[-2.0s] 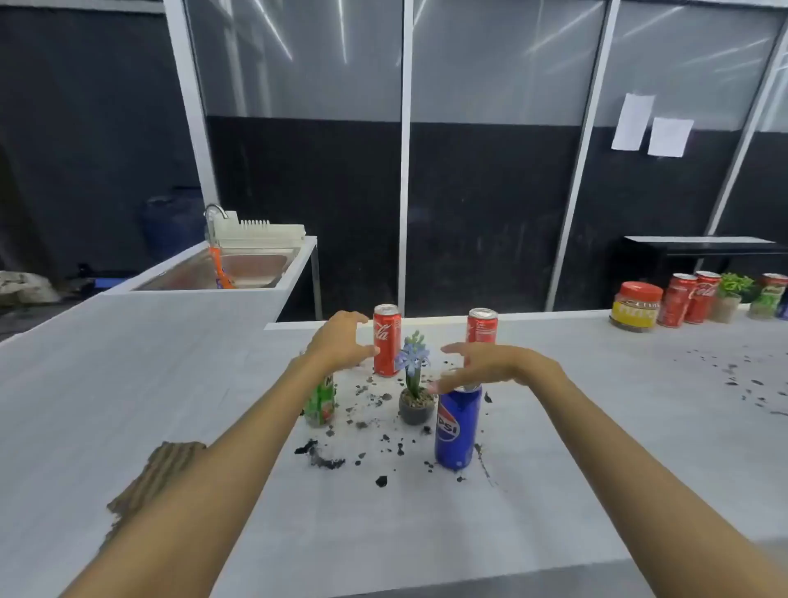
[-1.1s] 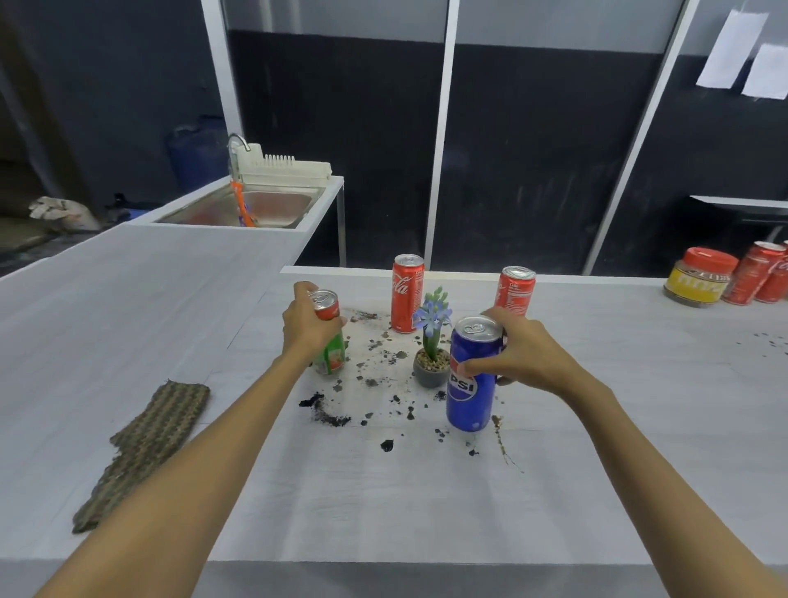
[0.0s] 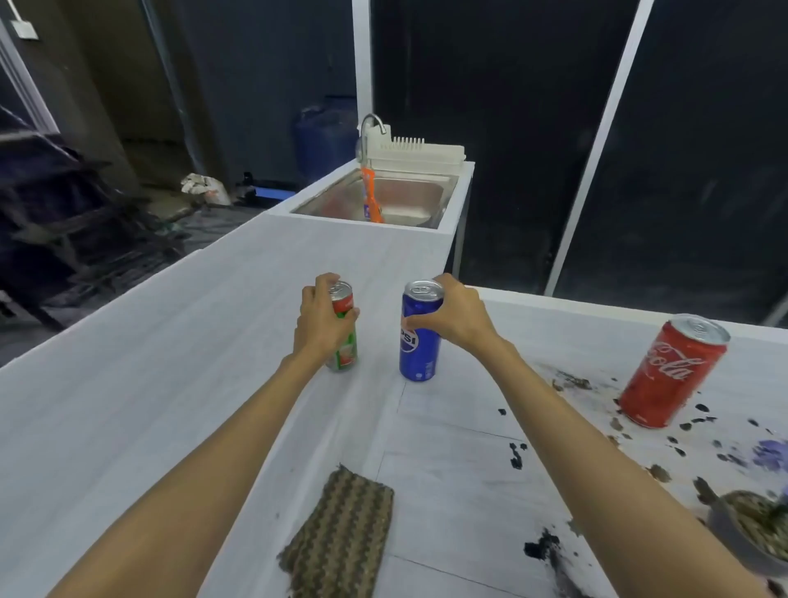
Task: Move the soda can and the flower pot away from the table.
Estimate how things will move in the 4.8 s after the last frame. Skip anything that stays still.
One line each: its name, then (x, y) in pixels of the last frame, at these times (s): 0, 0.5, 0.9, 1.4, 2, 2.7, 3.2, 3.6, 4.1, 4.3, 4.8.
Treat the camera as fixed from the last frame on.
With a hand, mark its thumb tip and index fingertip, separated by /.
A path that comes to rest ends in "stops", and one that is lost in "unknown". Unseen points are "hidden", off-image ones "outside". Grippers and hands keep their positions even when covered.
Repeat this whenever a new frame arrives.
red Coca-Cola can: (672, 371) (672, 371) (672, 371) (681, 379) (555, 341) (322, 393) stops
red Coca-Cola can: outside outside outside outside outside (420, 396) (435, 404) stops
small pot with blue flower: (761, 518) (761, 518) (761, 518) (761, 518) (761, 518) (761, 518) (761, 518) (779, 529) (753, 497) (672, 494) (439, 532)
left hand: (356, 311)/(337, 278) (503, 249)/(498, 232) outside/(756, 283) (729, 360)/(707, 316) (591, 306)/(568, 259) (347, 371)/(334, 321) (470, 415)/(452, 341) (502, 429)/(483, 356) (560, 501)/(531, 435) (495, 526)/(467, 465) (305, 561)/(297, 500)
right hand: (402, 321)/(427, 289) (528, 322)/(539, 278) outside outside outside (389, 382)/(427, 332) (571, 497)/(581, 458) (771, 564)/outside (707, 525)/(742, 485) (621, 529)/(641, 471) (405, 550)/(428, 487)

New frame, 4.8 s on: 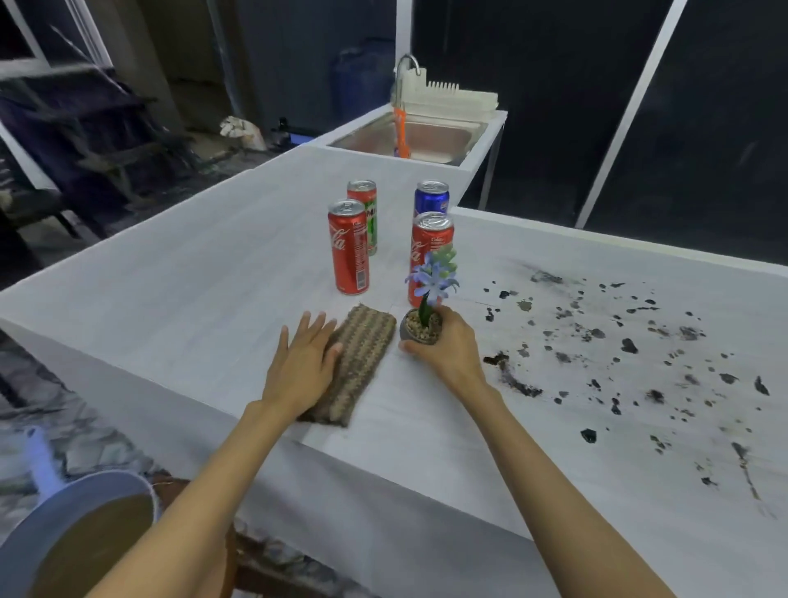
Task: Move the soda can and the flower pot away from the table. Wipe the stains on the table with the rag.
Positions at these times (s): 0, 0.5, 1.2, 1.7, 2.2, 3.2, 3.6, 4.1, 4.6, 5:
small pot with blue flower: (424, 314) (395, 299) stops
brown striped rag: (353, 364) (353, 364) (508, 464) (574, 465) (572, 456) (539, 377) (619, 419) (668, 475) (779, 522) (759, 525)
left hand: (336, 339)/(332, 312) (323, 345)/(331, 322) (417, 389)/(415, 346) (435, 387)/(429, 344) (460, 388)/(468, 350) (440, 359)/(439, 325) (441, 360)/(440, 325) (443, 362)/(442, 327) (601, 430)/(595, 384) (606, 432)/(598, 385)
right hand: (401, 342)/(422, 314) (365, 344)/(363, 330) (482, 421)/(495, 372) (537, 416)/(551, 374) (544, 410)/(555, 371) (527, 338)/(543, 313) (600, 376)/(619, 346) (653, 425)/(674, 389) (751, 469)/(762, 422) (714, 475)/(707, 419)

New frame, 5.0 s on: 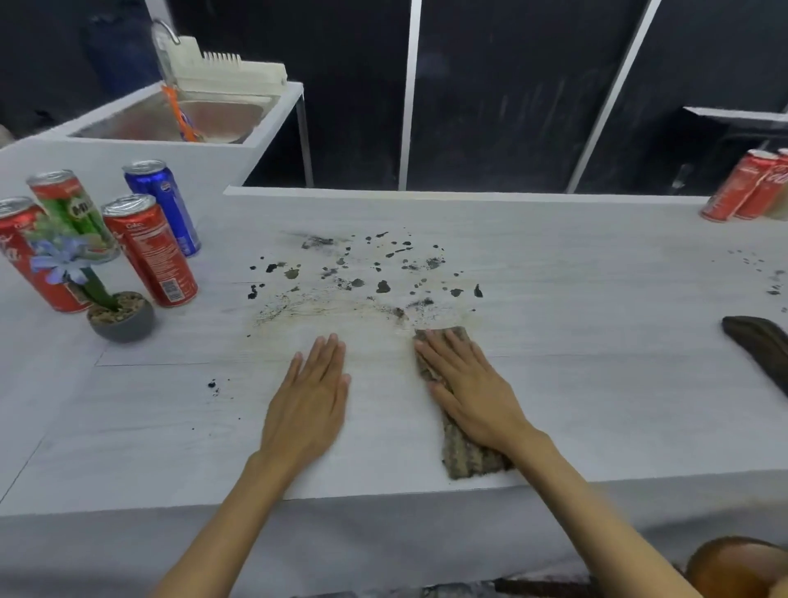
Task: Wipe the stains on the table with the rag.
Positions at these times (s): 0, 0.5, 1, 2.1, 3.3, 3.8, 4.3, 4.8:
brown striped rag: (462, 402) (454, 401) (472, 394) (482, 327) (453, 251) (447, 249) (446, 263) (468, 280)
left hand: (343, 372)/(336, 332) (342, 369)/(336, 331) (341, 369)/(335, 331) (350, 347)/(331, 317) (347, 336)/(325, 308) stops
right hand: (429, 376)/(419, 332) (426, 378)/(413, 333) (441, 372)/(437, 322) (461, 312)/(445, 281) (441, 237)/(434, 219) (432, 241)/(420, 221) (429, 254)/(417, 231) (449, 269)/(436, 244)

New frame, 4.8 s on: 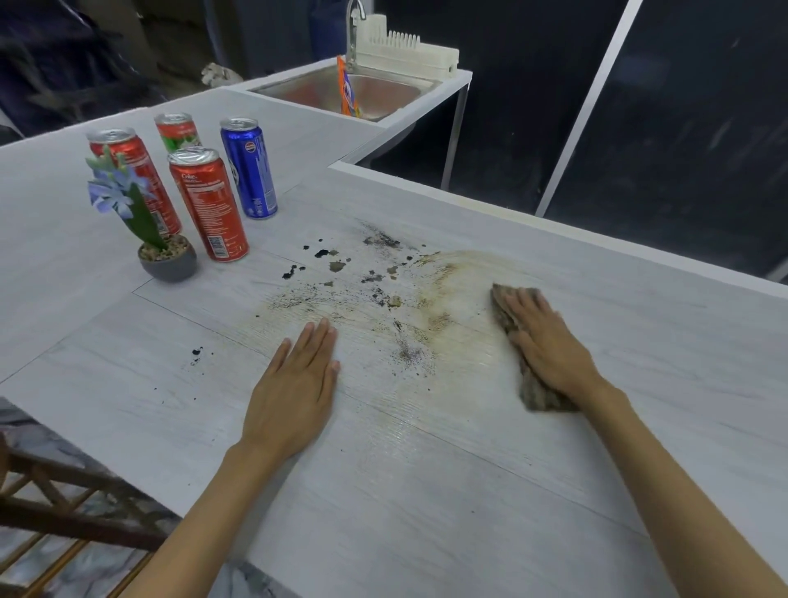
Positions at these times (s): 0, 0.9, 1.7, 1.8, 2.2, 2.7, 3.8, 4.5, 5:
brown striped rag: (532, 348) (477, 402) (395, 386) (427, 410) (361, 333) (323, 344) (194, 379) (352, 391) (336, 323)
left hand: (334, 359)/(330, 317) (329, 359)/(325, 316) (329, 358)/(326, 316) (329, 355)/(325, 314) (232, 327)/(243, 291) (205, 315)/(229, 285) (193, 312)/(220, 283) (244, 286)/(265, 261) (266, 272)/(281, 248)
right hand: (512, 324)/(509, 287) (460, 378)/(450, 331) (375, 360)/(376, 313) (408, 379)/(402, 330) (344, 306)/(354, 269) (311, 314)/(334, 280) (189, 348)/(215, 304) (348, 359)/(369, 317) (327, 298)/(341, 262)

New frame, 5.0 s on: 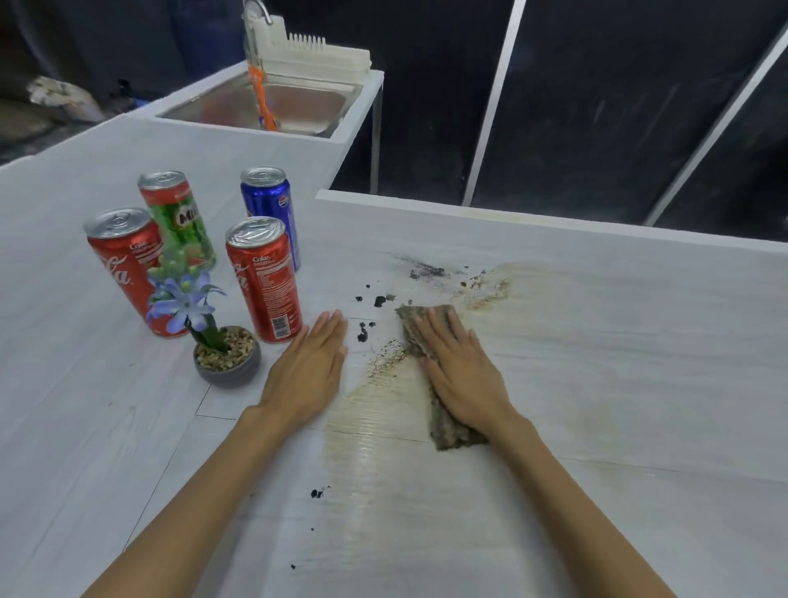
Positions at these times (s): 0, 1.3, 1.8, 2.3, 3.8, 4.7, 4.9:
brown striped rag: (443, 376) (480, 290) (459, 315) (434, 336) (414, 352) (426, 345) (401, 443)
left hand: (345, 342)/(343, 308) (347, 337)/(346, 301) (347, 335)/(346, 299) (345, 336)/(344, 300) (340, 335)/(338, 302) (331, 362)/(334, 326) (319, 381)/(327, 340)
right hand: (424, 352)/(423, 310) (462, 276)/(447, 249) (438, 298)/(415, 274) (416, 326)/(384, 302) (386, 336)/(361, 310) (413, 323)/(396, 293) (381, 420)/(356, 375)

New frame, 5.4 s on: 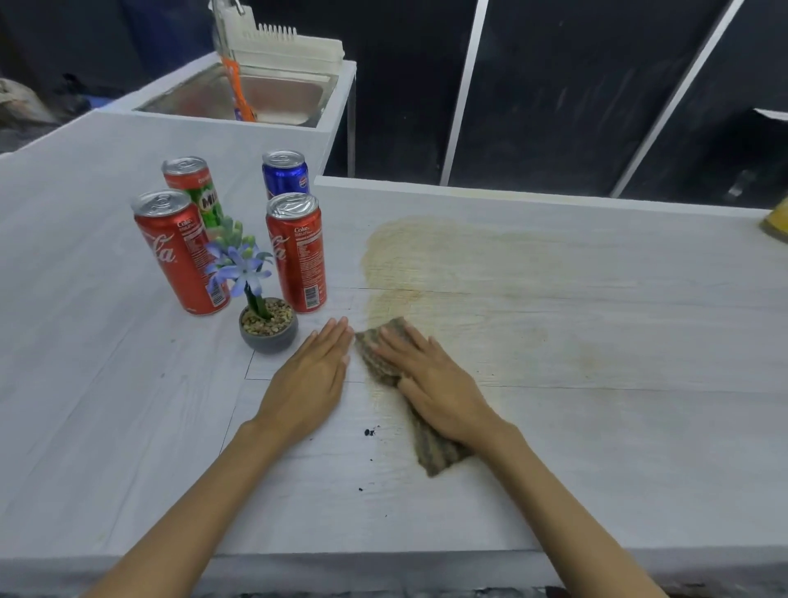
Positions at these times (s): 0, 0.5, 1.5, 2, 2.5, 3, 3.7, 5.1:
brown striped rag: (415, 395) (378, 467) (359, 403) (432, 366) (428, 302) (438, 320) (464, 423) (345, 439)
left hand: (345, 352)/(349, 315) (328, 388)/(334, 346) (306, 396)/(314, 353) (347, 366)/(352, 328) (353, 332)/(355, 299) (354, 333)/(355, 301) (355, 358)/(351, 324) (261, 453)/(267, 404)
right hand: (398, 375)/(372, 335) (364, 437)/(358, 377) (345, 376)/(344, 330) (421, 341)/(423, 302) (416, 283)/(419, 255) (425, 299)/(421, 269) (442, 399)/(427, 351) (305, 422)/(327, 363)

